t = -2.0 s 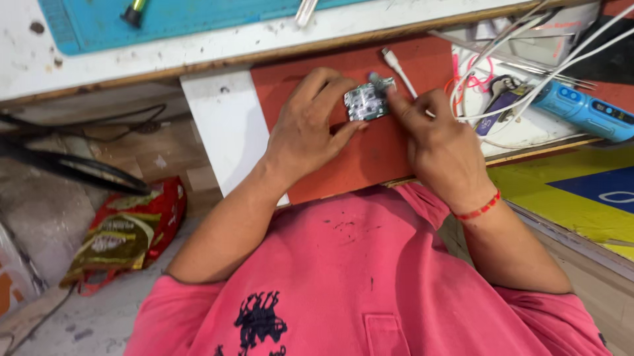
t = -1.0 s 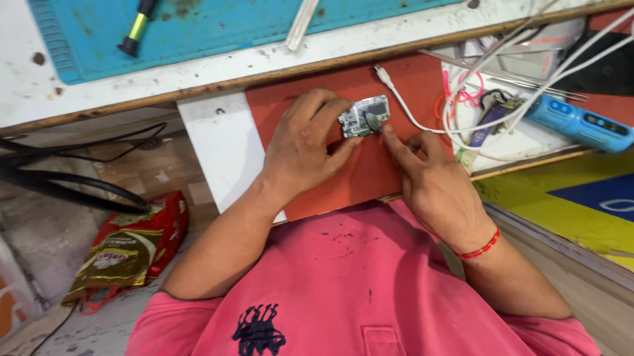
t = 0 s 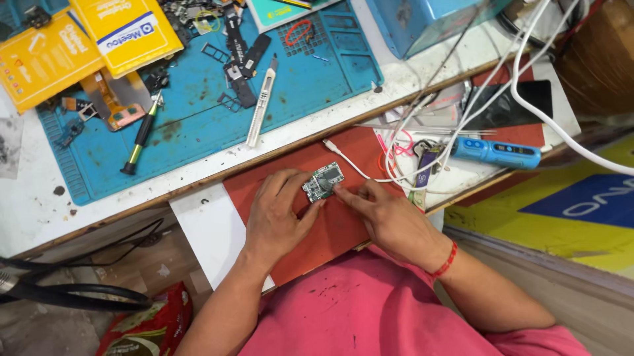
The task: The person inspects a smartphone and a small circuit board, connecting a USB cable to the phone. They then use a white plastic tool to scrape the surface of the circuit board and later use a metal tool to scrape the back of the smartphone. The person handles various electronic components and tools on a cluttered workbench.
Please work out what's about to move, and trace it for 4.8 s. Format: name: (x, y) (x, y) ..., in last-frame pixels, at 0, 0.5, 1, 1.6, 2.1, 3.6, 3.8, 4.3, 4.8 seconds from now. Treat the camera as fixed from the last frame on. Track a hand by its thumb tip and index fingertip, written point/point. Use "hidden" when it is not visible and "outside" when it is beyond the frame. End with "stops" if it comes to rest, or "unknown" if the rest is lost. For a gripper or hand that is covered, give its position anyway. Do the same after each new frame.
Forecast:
small cleaning brush: (329, 186) (321, 185) (337, 166) (319, 180) stops
right hand: (371, 208)/(345, 177) (365, 205)/(333, 174) (365, 202)/(340, 171) (356, 213)/(327, 180) (356, 216)/(325, 187) (363, 211)/(331, 180) (356, 200)/(328, 172) (355, 203)/(328, 174) (357, 207)/(329, 176)

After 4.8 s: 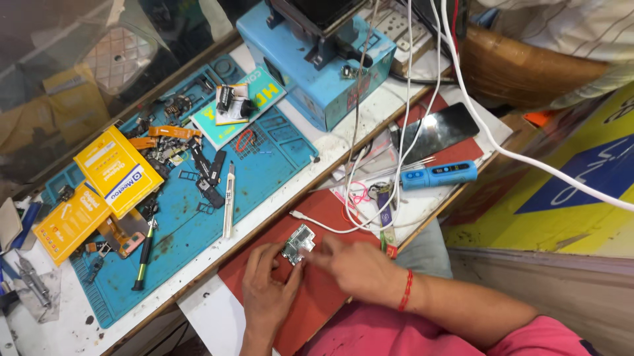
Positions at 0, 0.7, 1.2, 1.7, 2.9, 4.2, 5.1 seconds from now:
small cleaning brush: (297, 253) (293, 236) (297, 245) (305, 255) (305, 231) (297, 241) (294, 254)
right hand: (335, 265)/(303, 245) (335, 253)/(303, 235) (331, 253)/(300, 241) (336, 261)/(304, 249) (339, 251)/(310, 234) (331, 249)/(300, 239) (334, 256)/(302, 242)

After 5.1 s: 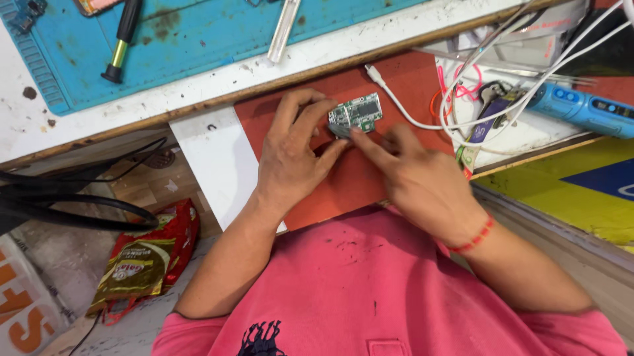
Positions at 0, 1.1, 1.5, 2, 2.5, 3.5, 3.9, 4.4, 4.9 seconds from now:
small cleaning brush: (344, 133) (387, 103) (356, 133) (350, 131) (350, 131) (350, 132) (369, 99) (349, 108) (373, 111)
right hand: (394, 158)/(363, 122) (407, 151)/(385, 116) (402, 156)/(374, 122) (394, 158)/(365, 124) (392, 158)/(369, 121) (394, 155)/(367, 122) (391, 147)/(370, 113) (390, 152)/(362, 119) (398, 154)/(374, 120)

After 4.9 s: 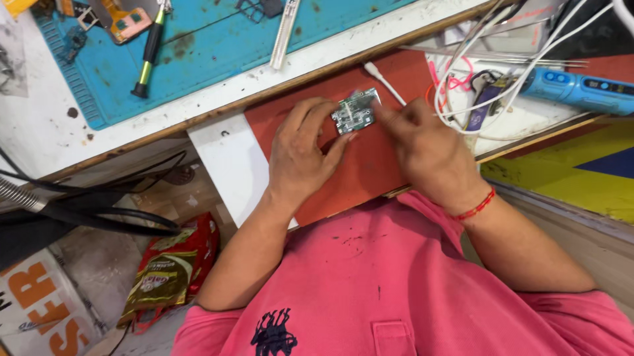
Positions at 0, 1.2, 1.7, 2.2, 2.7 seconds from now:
small green circuit board: (356, 111) (349, 109) (348, 111) (347, 125) (347, 112)
small cleaning brush: (368, 104) (344, 121) (342, 122) (352, 135) (337, 123)
right hand: (395, 143)/(369, 112) (398, 148)/(367, 107) (389, 148)/(359, 113) (381, 153)/(355, 123) (384, 144)/(351, 109)

